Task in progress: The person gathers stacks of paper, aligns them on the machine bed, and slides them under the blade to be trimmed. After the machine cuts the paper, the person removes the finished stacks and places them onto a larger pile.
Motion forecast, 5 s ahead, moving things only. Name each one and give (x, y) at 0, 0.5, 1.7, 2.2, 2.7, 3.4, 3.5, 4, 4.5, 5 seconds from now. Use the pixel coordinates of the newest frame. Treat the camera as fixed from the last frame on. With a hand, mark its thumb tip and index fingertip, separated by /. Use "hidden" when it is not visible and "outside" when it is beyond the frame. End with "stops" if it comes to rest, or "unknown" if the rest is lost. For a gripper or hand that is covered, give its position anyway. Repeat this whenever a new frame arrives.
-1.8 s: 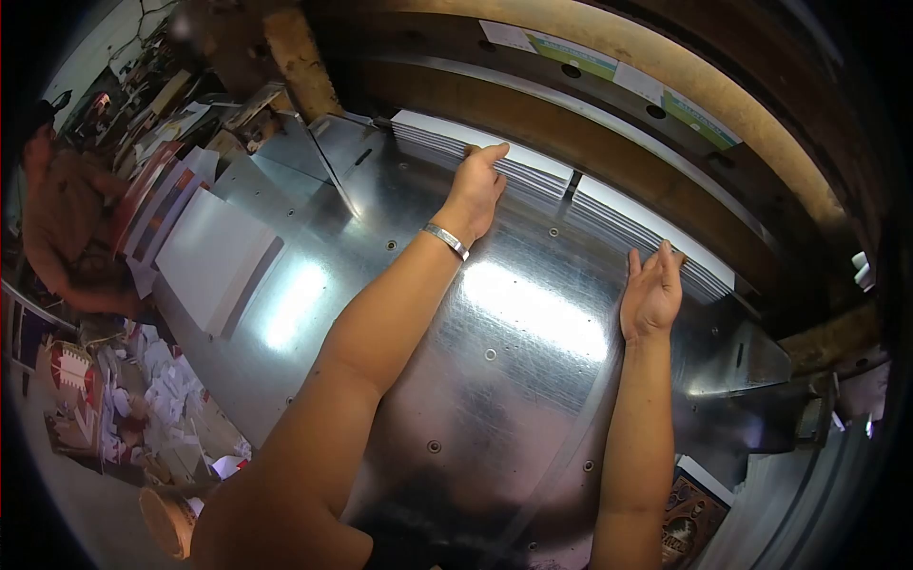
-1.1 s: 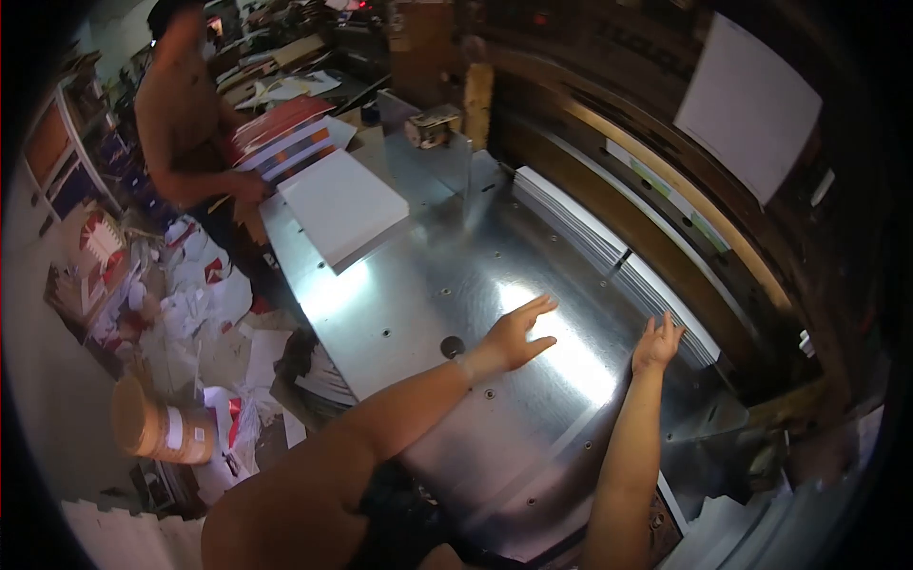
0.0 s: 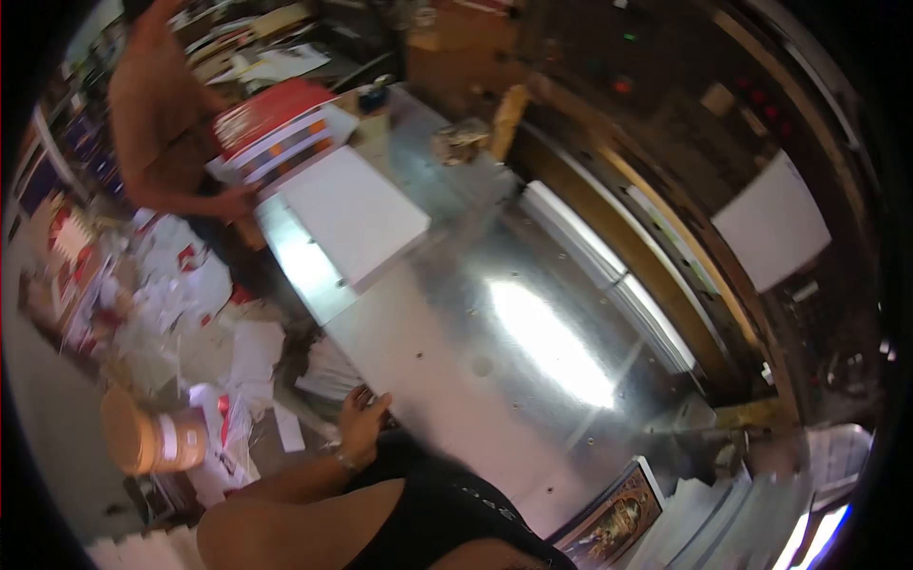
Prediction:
left hand: (388, 399)/(367, 386) (388, 397)/(375, 385) (384, 394)/(377, 389) (400, 445)/(386, 447) (546, 290)/(575, 251) (558, 281)/(581, 238) stops
right hand: (539, 482)/(531, 473) (543, 499)/(535, 492) (535, 540)/(526, 533) (516, 528)/(495, 536) (611, 379)/(650, 346) (630, 354)/(656, 319) stops

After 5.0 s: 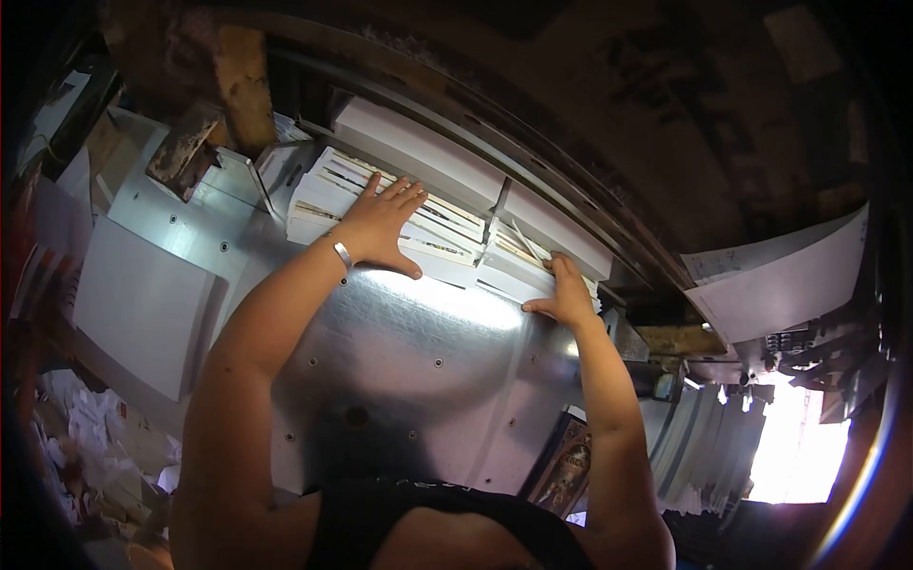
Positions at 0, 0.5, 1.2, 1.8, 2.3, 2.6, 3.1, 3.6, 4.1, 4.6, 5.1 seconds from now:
bunch of paper offcut strips: hidden hidden hidden (385, 222) (361, 347) (362, 386) (365, 391) (226, 444) stops
bunch of paper offcut strips: (534, 271) (534, 271) (534, 272) (536, 275) (525, 300) (506, 325) (473, 332) (357, 412) (298, 518) (268, 481) (250, 417)
right hand: (527, 310)/(547, 256) (527, 310)/(550, 257) (527, 312)/(547, 254) (527, 311)/(547, 263) (514, 334)/(545, 296) (488, 353)/(526, 317) (452, 353)/(488, 322) (373, 432)/(380, 369) (328, 566)/(287, 528) (361, 563)/(333, 526) (386, 531)/(378, 486)

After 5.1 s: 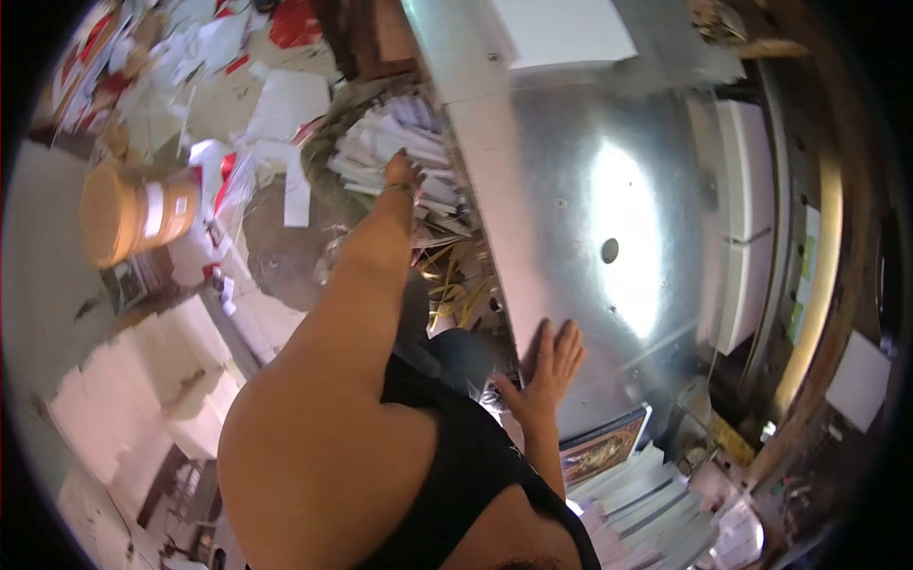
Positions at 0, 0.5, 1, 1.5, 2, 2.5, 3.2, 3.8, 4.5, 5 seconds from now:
white paper stack: (743, 168) (743, 168) (743, 168) (743, 168) (743, 164) (741, 173) (736, 172) (702, 204) (676, 312) (687, 336)
left hand: (396, 150)/(397, 151) (449, 104)/(439, 97) (631, 201)/(646, 158) (629, 200)/(643, 158) (633, 197)/(643, 153) (625, 204)/(638, 161) (627, 206)/(640, 163) (642, 184)/(649, 129) (612, 302)/(593, 291) (595, 395)/(582, 367)
right hand: (489, 373)/(547, 323) (639, 342)/(639, 316) (741, 252)/(719, 244) (749, 241)/(732, 235) (763, 237)/(744, 222) (760, 204)/(737, 217) (743, 194)/(731, 198) (687, 257)/(677, 251) (677, 358)/(674, 369) (651, 331)/(682, 330)

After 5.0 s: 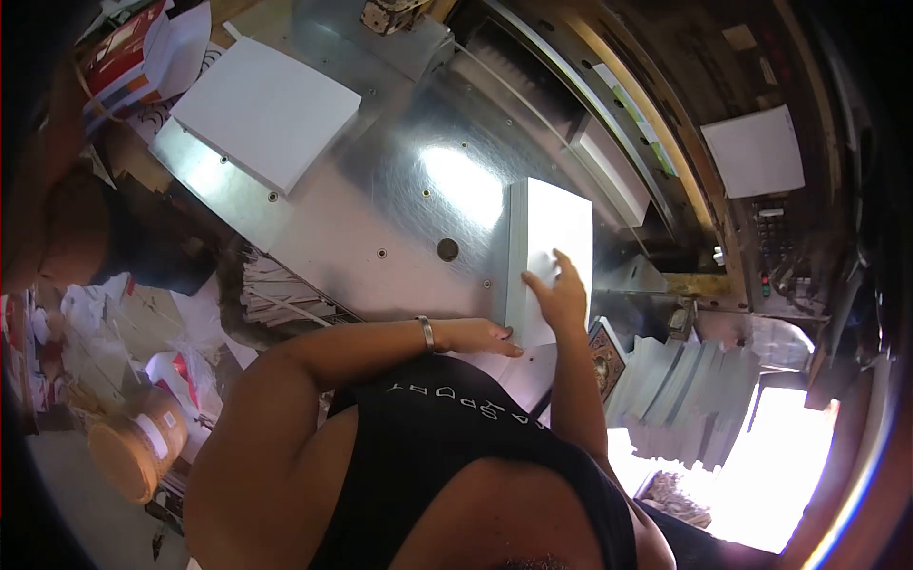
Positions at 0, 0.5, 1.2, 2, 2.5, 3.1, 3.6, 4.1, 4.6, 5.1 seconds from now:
white paper stack: (551, 261) (553, 256) (553, 263) (549, 259) (562, 259) (557, 263) (567, 264) (559, 271) (496, 266) (483, 268)
left hand: (516, 354)/(504, 338) (522, 346)/(508, 345) (534, 315)/(518, 295) (526, 311)/(530, 298) (509, 294)/(514, 292) (490, 285)/(489, 279) (490, 285)/(492, 280) (487, 294)/(485, 286) (377, 277)/(327, 232) (344, 300)/(301, 293)
right hand: (526, 276)/(557, 253) (519, 289)/(548, 260) (577, 284)/(602, 282) (526, 283)/(552, 252) (613, 273)/(628, 231) (576, 289)/(588, 281) (667, 307)/(679, 297) (573, 300)/(583, 293) (581, 276)/(610, 264) (548, 249)/(568, 233)

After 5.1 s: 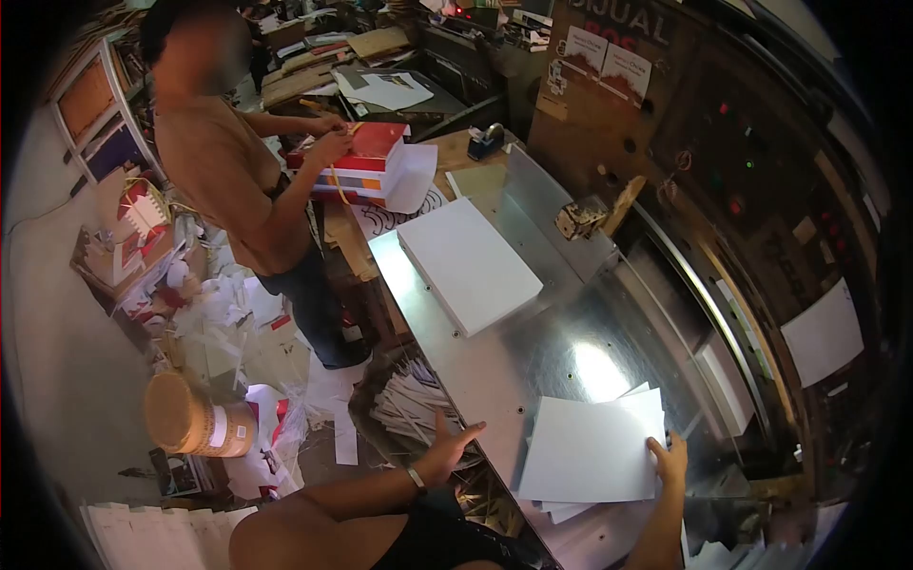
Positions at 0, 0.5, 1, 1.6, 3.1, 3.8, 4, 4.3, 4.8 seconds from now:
white paper stack: (592, 449) (534, 449) (557, 463) (582, 448) (473, 264) (514, 274) stops
left hand: (480, 427)/(443, 412) (486, 444)/(492, 448) (487, 462)/(484, 422) (530, 439)/(542, 386) (396, 248)/(390, 253) (434, 244)/(409, 229) (629, 376)/(640, 347) (691, 369)/(694, 338) (696, 354)/(696, 337)
right hand: (650, 444)/(671, 433) (584, 464)/(611, 463) (625, 479)/(631, 471) (618, 493)/(649, 476) (520, 311)/(516, 309) (670, 413)/(677, 411) (722, 432)/(722, 444) (741, 419)/(739, 437) (735, 428)/(730, 430)

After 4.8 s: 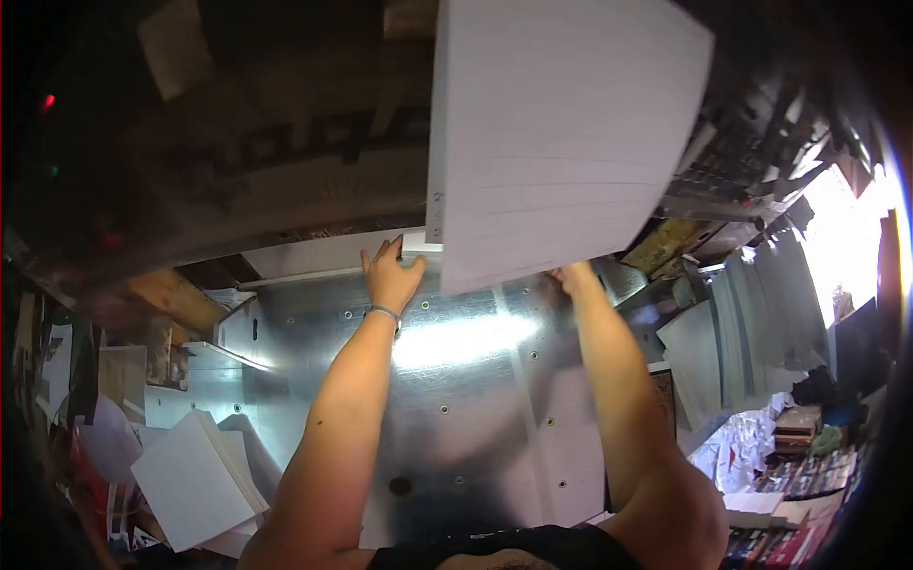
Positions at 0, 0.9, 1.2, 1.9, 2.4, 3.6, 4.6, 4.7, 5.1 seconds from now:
white paper stack: (478, 249) (465, 387) (460, 382) (444, 384) (517, 475) (473, 473) (524, 403) (527, 416) (487, 470)
brown wooden stool: hidden outside (564, 569) (636, 510) (646, 564) stops
left hand: (419, 257)/(402, 240) (378, 405)/(370, 375) (386, 408)/(376, 381) (358, 387)/(353, 361) (429, 530)/(412, 500) (513, 542)/(508, 525) (459, 521)/(442, 494) (431, 510)/(415, 484) (377, 371)/(378, 351)
right hand: (552, 237)/(549, 240) (568, 561)/(579, 549) outside (631, 542)/(611, 555) (562, 507)/(598, 467) (498, 494)/(492, 456) (589, 381)/(595, 365) (624, 382)/(629, 367) (522, 541)/(520, 511)

